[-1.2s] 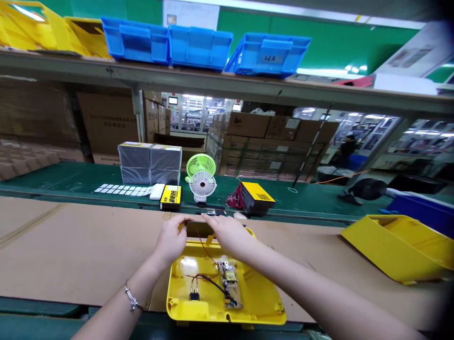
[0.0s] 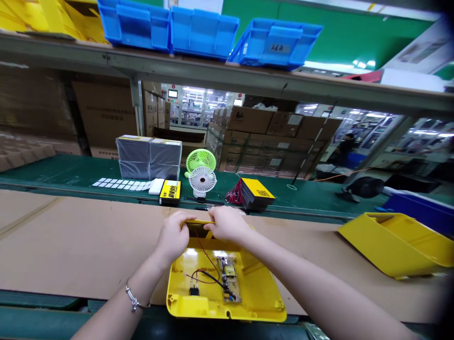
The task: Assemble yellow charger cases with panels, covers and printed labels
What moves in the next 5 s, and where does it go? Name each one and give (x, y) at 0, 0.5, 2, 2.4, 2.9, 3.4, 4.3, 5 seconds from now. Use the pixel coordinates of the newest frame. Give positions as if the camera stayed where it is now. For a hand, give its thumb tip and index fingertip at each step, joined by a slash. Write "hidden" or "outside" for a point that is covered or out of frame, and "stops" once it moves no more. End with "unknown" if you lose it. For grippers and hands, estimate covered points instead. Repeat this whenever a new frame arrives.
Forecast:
yellow plastic charger case: (224, 276) (223, 277) (211, 247) (212, 246) (213, 246) (214, 246) (232, 249) (218, 246)
yellow QR code panel with wire: (206, 230) (206, 230) (212, 223) (213, 224) (213, 225) (214, 225) (219, 221) (228, 221)
yellow printed adhesive label: (170, 190) (170, 190) (170, 190) (170, 190) (170, 190) (170, 190) (193, 262) (227, 270)
left hand: (185, 225)/(198, 218) (187, 216)/(186, 223) (175, 247)/(200, 226) (198, 234)/(197, 210) (197, 194)/(191, 205) (174, 207)/(171, 196) (209, 217)/(205, 195) (216, 237)/(249, 252)
right hand: (206, 226)/(215, 224) (191, 233)/(203, 236) (241, 248)/(228, 233) (232, 234)/(228, 217) (226, 207)/(224, 208) (229, 203)/(225, 211) (231, 204)/(227, 208) (244, 223)/(241, 220)

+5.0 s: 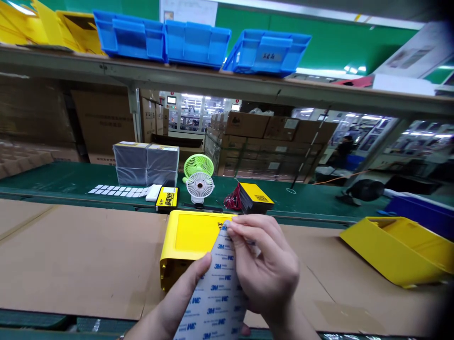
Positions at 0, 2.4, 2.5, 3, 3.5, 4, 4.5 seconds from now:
yellow plastic charger case: (199, 259) (199, 259) (199, 259) (199, 259) (199, 259) (199, 259) (215, 253)
yellow printed adhesive label: (216, 288) (191, 250) (207, 263) (216, 235) (211, 233) stops
left hand: (207, 250)/(242, 265) (167, 215)/(202, 211) (181, 225)/(215, 223) (202, 262)/(210, 215) (211, 261)/(205, 220) (213, 260)/(209, 219) (188, 247)/(189, 213)
right hand: (236, 235)/(231, 232) (265, 292)/(275, 271) (250, 292)/(252, 273) (248, 241)/(254, 215) (241, 249)/(238, 232) (245, 248)/(241, 232) (248, 255)/(241, 216)

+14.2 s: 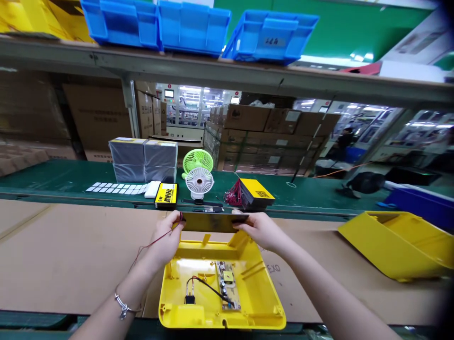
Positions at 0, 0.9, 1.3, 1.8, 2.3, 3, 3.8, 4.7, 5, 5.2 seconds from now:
yellow plastic charger case: (220, 283) (229, 287) (227, 286) (225, 287) (209, 251) (213, 255) (213, 255) (206, 264) stops
yellow QR code panel with wire: (211, 222) (209, 233) (215, 236) (205, 237) (209, 218) (212, 234) (213, 234) (207, 239) stops
yellow printed adhesive label: (167, 193) (167, 193) (167, 193) (167, 193) (167, 193) (167, 193) (166, 179) (211, 306) (224, 299) (220, 298)
left hand: (185, 221)/(187, 221) (186, 225)/(192, 220) (187, 229)/(188, 232) (179, 232)/(185, 229) (171, 236)/(186, 234) (187, 195)/(184, 206) (155, 189)/(154, 186) (229, 272)/(232, 241) (219, 260)/(257, 275) (215, 257)/(249, 261)
right hand: (236, 224)/(232, 224) (210, 229)/(215, 230) (188, 248)/(191, 246) (219, 239)/(215, 236) (249, 239)/(243, 237) (223, 216)/(223, 213) (223, 216)/(223, 217) (231, 245)/(230, 244) (244, 242)/(240, 240) (243, 247)/(236, 245)

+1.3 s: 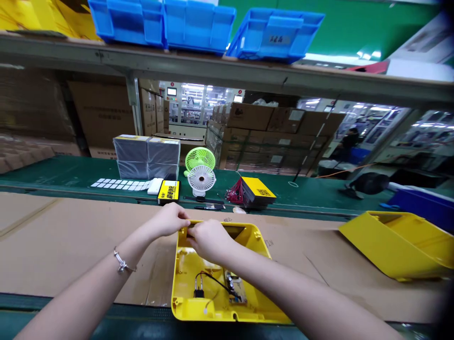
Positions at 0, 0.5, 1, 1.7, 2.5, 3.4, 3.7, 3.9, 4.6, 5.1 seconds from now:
yellow plastic charger case: (227, 276) (226, 276) (211, 242) (215, 248) (214, 248) (209, 251) stops
yellow QR code panel with wire: (216, 230) (207, 230) (212, 212) (214, 228) (214, 228) (210, 228) stops
yellow printed adhesive label: (169, 190) (169, 190) (169, 190) (169, 190) (169, 175) (213, 289) (225, 283) (221, 283) (221, 276) (217, 276)
left hand: (190, 223)/(190, 225) (182, 225)/(187, 223) (174, 228)/(189, 227) (190, 191)/(187, 201) (158, 185)/(157, 182) (230, 258)/(234, 232) (221, 248)/(256, 263) (217, 245)/(249, 251) (218, 252)/(236, 246) (209, 241)/(243, 256)
right hand: (190, 241)/(193, 239) (220, 233)/(216, 230) (249, 233)/(244, 231) (225, 211)/(224, 209) (225, 212)/(224, 213) (233, 235)/(232, 233) (244, 232)/(241, 229) (244, 236)/(237, 233) (239, 236)/(236, 230) (241, 245)/(244, 249)

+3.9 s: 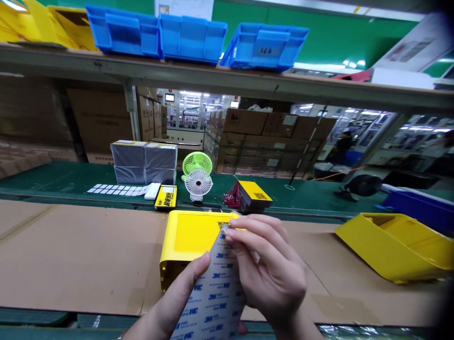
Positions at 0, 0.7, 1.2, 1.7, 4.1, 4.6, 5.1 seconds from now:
yellow printed adhesive label: (214, 288) (214, 282) (210, 282) (229, 276) (175, 231) (239, 237) (211, 232)
left hand: (209, 250)/(242, 256) (211, 257)/(229, 250) (202, 245)/(236, 261) (182, 220)/(209, 215) (145, 196)/(179, 186) (203, 262)/(180, 199) (208, 259)/(204, 217)
right hand: (236, 241)/(228, 237) (230, 240)/(228, 235) (233, 249)/(235, 253) (266, 268)/(256, 272) unknown

